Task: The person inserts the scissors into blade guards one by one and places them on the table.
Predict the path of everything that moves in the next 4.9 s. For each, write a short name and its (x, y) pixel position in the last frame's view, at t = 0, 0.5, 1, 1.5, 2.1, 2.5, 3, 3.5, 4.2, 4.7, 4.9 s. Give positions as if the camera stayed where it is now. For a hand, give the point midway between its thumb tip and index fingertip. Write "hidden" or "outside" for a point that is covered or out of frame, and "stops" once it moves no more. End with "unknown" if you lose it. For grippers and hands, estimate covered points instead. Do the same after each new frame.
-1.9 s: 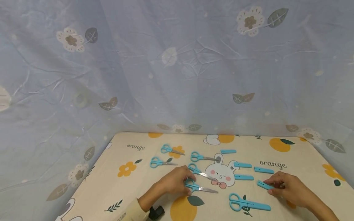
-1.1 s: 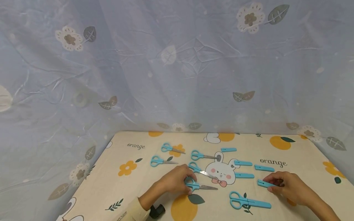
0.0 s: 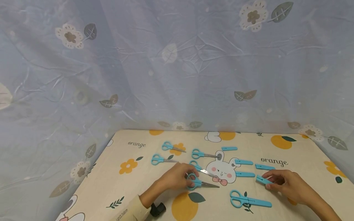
blue-handled scissors: (201, 184) (201, 180) (200, 173) (200, 171) (200, 169) (200, 169) (201, 168) (202, 168) (204, 167) stops
blue blade guard: (264, 181) (261, 183) (260, 183) (255, 181) (248, 177) (246, 175) (243, 174) (240, 174) (235, 172) (233, 170) (232, 171)
left hand: (195, 181) (196, 175) (193, 171) (193, 167) (193, 165) (193, 165) (195, 165) (196, 165) (197, 164) stops
right hand: (262, 181) (260, 182) (260, 182) (254, 179) (248, 176) (247, 174) (244, 172) (239, 171) (236, 170) (234, 169) (233, 169)

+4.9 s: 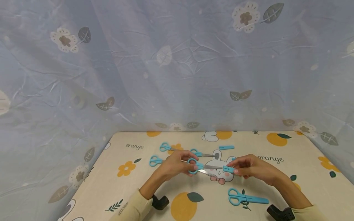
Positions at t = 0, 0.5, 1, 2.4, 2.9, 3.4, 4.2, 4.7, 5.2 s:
blue blade guard: (230, 169) (229, 170) (228, 170) (224, 170) (223, 169) (222, 170) stops
left hand: (197, 163) (198, 164) (199, 164) (203, 165) (204, 166) stops
right hand: (230, 168) (230, 168) (228, 168) (224, 168) (223, 169) (223, 169) (220, 169) stops

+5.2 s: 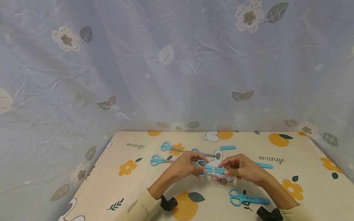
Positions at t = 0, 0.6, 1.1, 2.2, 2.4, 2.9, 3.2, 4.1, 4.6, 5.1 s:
blue-handled scissors: (211, 169) (210, 168) (210, 169) (209, 170) (209, 170) (208, 170) (207, 171) (207, 179) (207, 184) (206, 185)
blue blade guard: (221, 171) (218, 169) (218, 170) (217, 171) (217, 172) (215, 172) (214, 173) (213, 180) (214, 186) (214, 186)
left hand: (206, 167) (205, 166) (206, 167) (205, 169) (205, 169) (205, 169) (204, 171) (204, 177) (202, 181) (200, 183)
right hand: (220, 169) (218, 168) (218, 168) (216, 169) (215, 170) (214, 170) (213, 170) (213, 180) (214, 184) (215, 184)

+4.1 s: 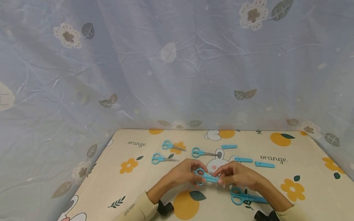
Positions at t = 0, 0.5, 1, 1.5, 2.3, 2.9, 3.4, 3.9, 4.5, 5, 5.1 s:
blue-handled scissors: (209, 177) (209, 182) (207, 184) (204, 185) (202, 187) stops
blue blade guard: (215, 179) (215, 184) (215, 185) (213, 186) stops
left hand: (206, 176) (204, 180) (201, 182) (197, 183) (193, 180) (190, 173) (188, 168) (187, 166) (186, 166) stops
right hand: (215, 179) (215, 183) (216, 183) (216, 184) (215, 186) (225, 178) (234, 172) (239, 170) stops

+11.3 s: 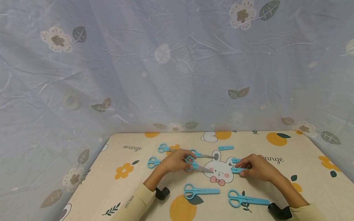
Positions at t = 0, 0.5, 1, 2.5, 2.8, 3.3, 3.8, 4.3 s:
blue-handled scissors: (199, 167) (197, 165) (195, 161) (196, 160) (196, 160) (196, 162) (199, 161) (201, 162)
blue blade guard: (239, 170) (238, 171) (236, 171) (229, 167) (227, 165) (225, 166) (223, 165) (221, 165)
left hand: (193, 163) (191, 161) (190, 159) (190, 157) (190, 157) (190, 158) (193, 158) (195, 159)
right hand: (236, 171) (237, 171) (235, 170) (228, 166) (226, 165) (224, 165) (222, 164) (220, 164)

